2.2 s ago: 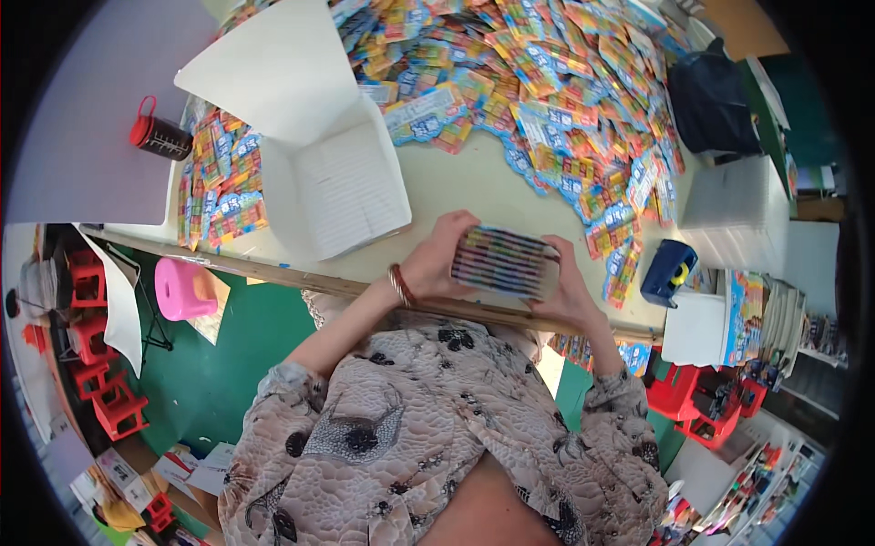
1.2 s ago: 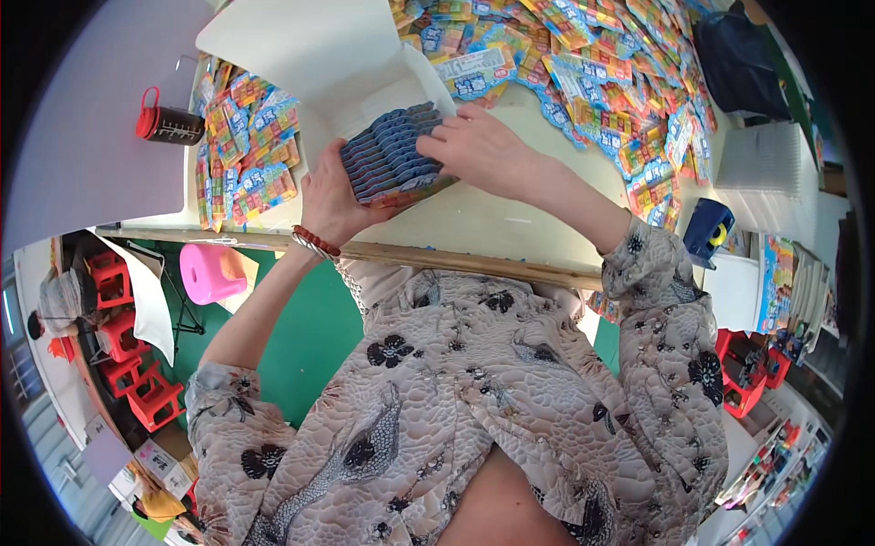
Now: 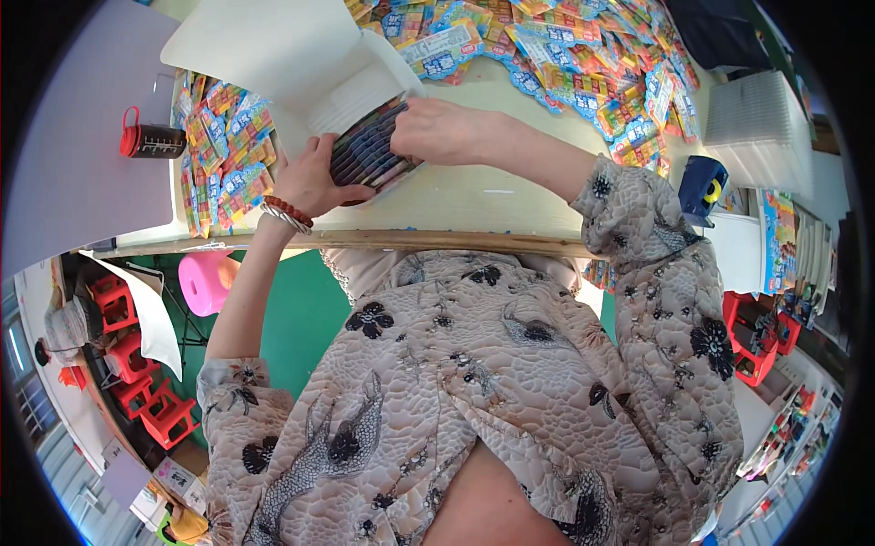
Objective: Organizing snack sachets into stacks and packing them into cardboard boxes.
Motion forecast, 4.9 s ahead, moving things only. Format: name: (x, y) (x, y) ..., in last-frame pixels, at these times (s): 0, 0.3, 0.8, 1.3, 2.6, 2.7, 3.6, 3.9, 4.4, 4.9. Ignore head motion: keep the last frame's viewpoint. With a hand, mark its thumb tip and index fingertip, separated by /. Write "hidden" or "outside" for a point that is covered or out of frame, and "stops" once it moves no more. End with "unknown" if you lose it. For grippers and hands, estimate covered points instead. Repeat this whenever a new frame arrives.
white cardboard box with lid: (349, 120) (349, 120) (367, 117) (354, 130) stops
stack of colorful snack sachets: hidden hidden hidden hidden hidden hidden (523, 106) (523, 113) (520, 112) (524, 133)
colorful snack sachet: hidden hidden hidden hidden hidden hidden (569, 127) (604, 119) (550, 135) hidden
colorful snack sachet: hidden hidden hidden hidden hidden hidden hidden (568, 161) (566, 179) (563, 195)
left hand: (372, 191)/(330, 136) (360, 187)/(323, 138) (394, 149)/(380, 100) (564, 20)/(575, 41) (602, 25)/(580, 29) (590, 19)/(572, 22) (532, 137)/(516, 122) (524, 145)/(511, 129) (533, 149)/(522, 134) (533, 157)/(514, 132)
right hand: (416, 149)/(421, 153) (413, 158)/(419, 158) (617, 99)/(631, 86) (654, 46)/(657, 40) (607, 41)/(620, 26) (604, 38)/(625, 19) (580, 134)/(589, 130) (619, 130)/(620, 129) (554, 148)/(561, 146) (579, 202)/(584, 192)

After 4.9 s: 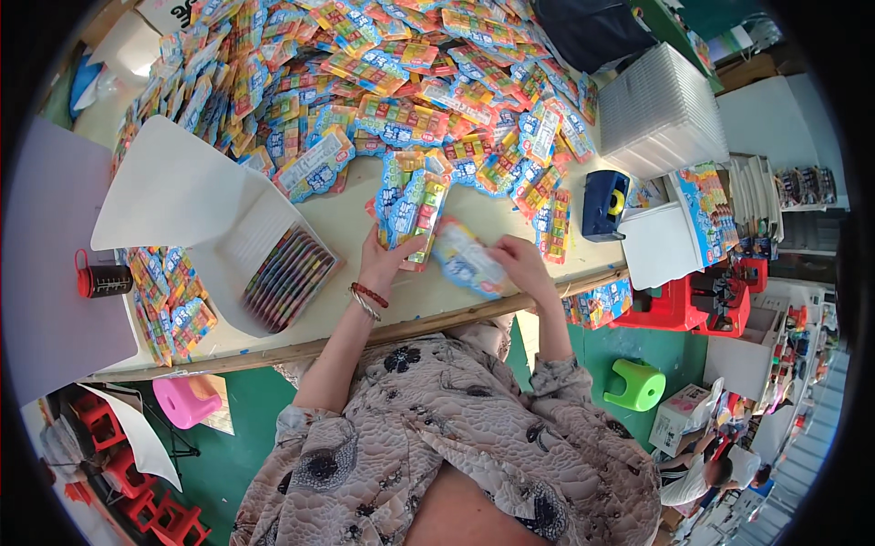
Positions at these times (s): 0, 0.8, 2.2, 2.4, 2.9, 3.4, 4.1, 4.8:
stack of colorful snack sachets: (413, 216) (420, 228) (437, 221) (439, 225) (442, 226) (445, 230) (456, 261) (448, 254)
colorful snack sachet: (469, 258) (444, 217) hidden hidden hidden hidden hidden hidden
left hand: (424, 239)/(405, 216) (417, 241)/(417, 231) (433, 269)/(409, 214) (430, 269)/(409, 216) (426, 271)/(410, 220) (426, 269)/(417, 214) (420, 282)/(430, 260) (430, 271)/(422, 235)
right hand: (485, 260)/(489, 247) (482, 247)/(479, 239) (463, 257)/(463, 223) (489, 215)/(496, 190) (471, 216)/(461, 194) (476, 214)/(474, 188) (482, 186)/(485, 162) (388, 232)/(432, 221)

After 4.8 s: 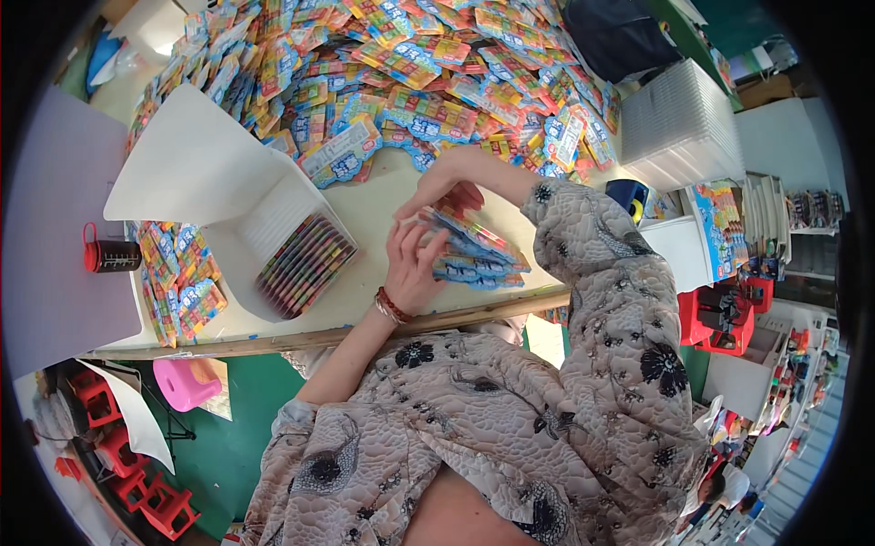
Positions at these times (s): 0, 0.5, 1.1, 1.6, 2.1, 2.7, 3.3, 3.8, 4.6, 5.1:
stack of colorful snack sachets: (468, 251) (484, 242) (494, 224) (485, 237) (473, 244) (461, 249) (443, 252) stops
colorful snack sachet: hidden hidden (543, 191) (534, 206) (531, 210) hidden hidden hidden hidden hidden
left hand: (448, 266)/(445, 230) (460, 256)/(475, 197) (482, 248)/(480, 178) (460, 254)/(461, 219) (447, 258)/(449, 229) (448, 278)/(387, 208) (431, 279)/(386, 212) (430, 284)/(392, 217) stops
right hand: (409, 225)/(453, 217) (511, 182)/(511, 181) (534, 181)/(535, 160) (544, 206)/(563, 222) (580, 222)/(558, 224) (508, 238)/(480, 223) (499, 244)/(478, 215) (483, 250)/(472, 224) stops

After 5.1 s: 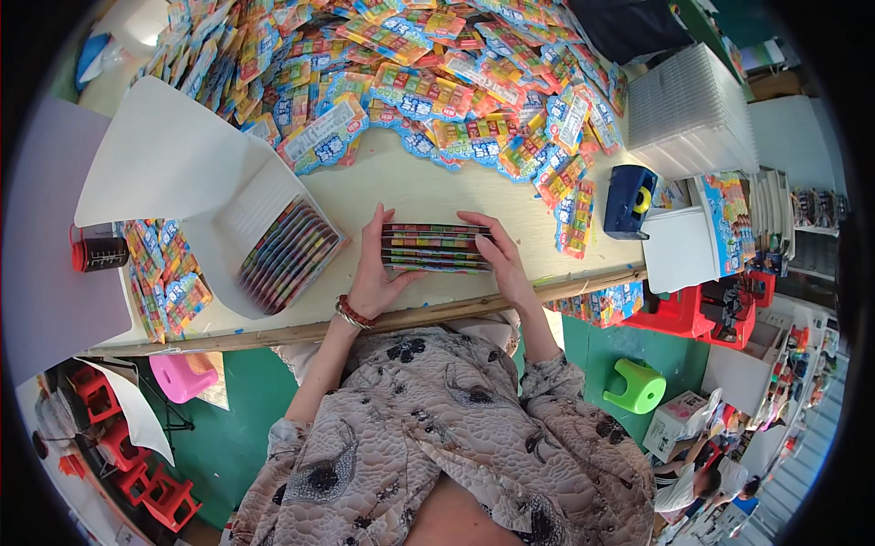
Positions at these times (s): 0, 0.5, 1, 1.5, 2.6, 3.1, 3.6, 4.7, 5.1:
colorful snack sachet: hidden (382, 41) (382, 41) (384, 38) (316, 39) outside (441, 190) hidden hidden
left hand: (423, 274)/(382, 203) (417, 275)/(412, 228) (423, 269)/(417, 230) (426, 268)/(423, 231) (427, 266)/(427, 228) (433, 266)/(428, 224) (439, 265)/(409, 199) (445, 274)/(432, 209) (442, 275)/(431, 209)
right hand: (478, 238)/(464, 216) (487, 230)/(471, 222) (490, 64)/(490, 56) (394, 60)/(439, 32) (350, 20)/(373, 6) (346, 17)/(369, 20) (475, 204)/(464, 178) (420, 59)/(398, 33) (417, 175)/(421, 116)

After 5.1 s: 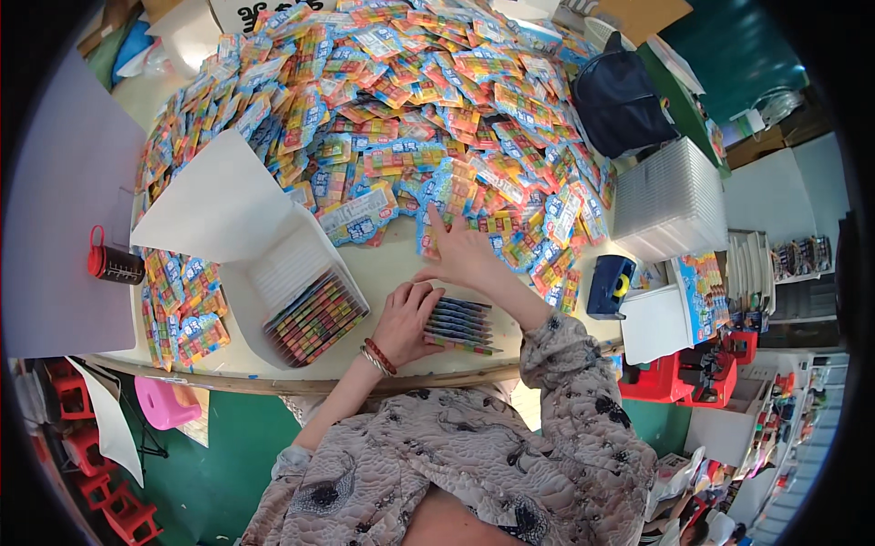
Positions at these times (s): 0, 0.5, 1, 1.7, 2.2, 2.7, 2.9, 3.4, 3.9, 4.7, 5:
colorful snack sachet: (440, 218) (429, 245) (453, 268) hidden hidden hidden hidden hidden hidden hidden hidden
left hand: (444, 348)/(440, 291) (444, 344)/(438, 287) (441, 344)/(437, 290) (436, 354)/(420, 271) (436, 353)/(401, 265) (433, 353)/(398, 272) (433, 357)/(401, 277) (428, 360)/(393, 276) (423, 369)/(396, 280) (426, 361)/(397, 279) (427, 361)/(402, 279)
right hand: (430, 259)/(439, 207) (471, 232)/(440, 196) (478, 280)/(472, 253) (490, 309)/(486, 278) (484, 303)/(460, 288) (503, 313)/(495, 285) (508, 317)/(497, 289) (503, 328)/(496, 293) (488, 334)/(490, 299) (487, 329)/(486, 298) (490, 320)/(496, 291)

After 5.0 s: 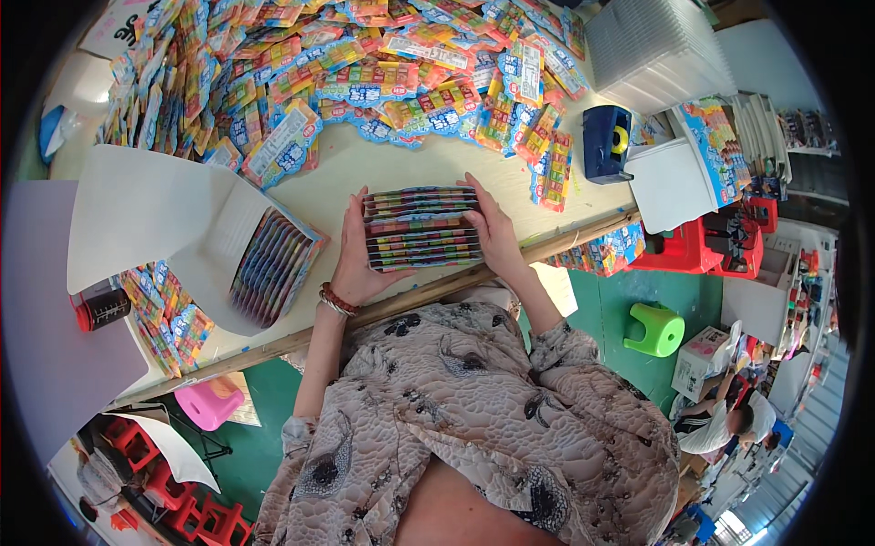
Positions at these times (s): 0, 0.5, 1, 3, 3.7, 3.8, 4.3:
white cardboard box with lid: (246, 255) (246, 255) (246, 255) (253, 239) (243, 238) (247, 243) (334, 233)
stack of colorful snack sachets: (422, 228) (425, 228) (420, 231) (224, 224) stops
left hand: (413, 273)/(353, 193) (417, 269)/(354, 191) (424, 266)/(370, 189) (244, 252)/(178, 216) (234, 252)/(171, 228) (226, 280)/(202, 278) (267, 227)/(266, 225)
right hand: (470, 210)/(468, 175) (472, 215)/(466, 178) (469, 280)/(449, 186) (272, 211)/(216, 183) (260, 189)/(240, 142) (280, 191)/(258, 147) (387, 224)/(378, 178)

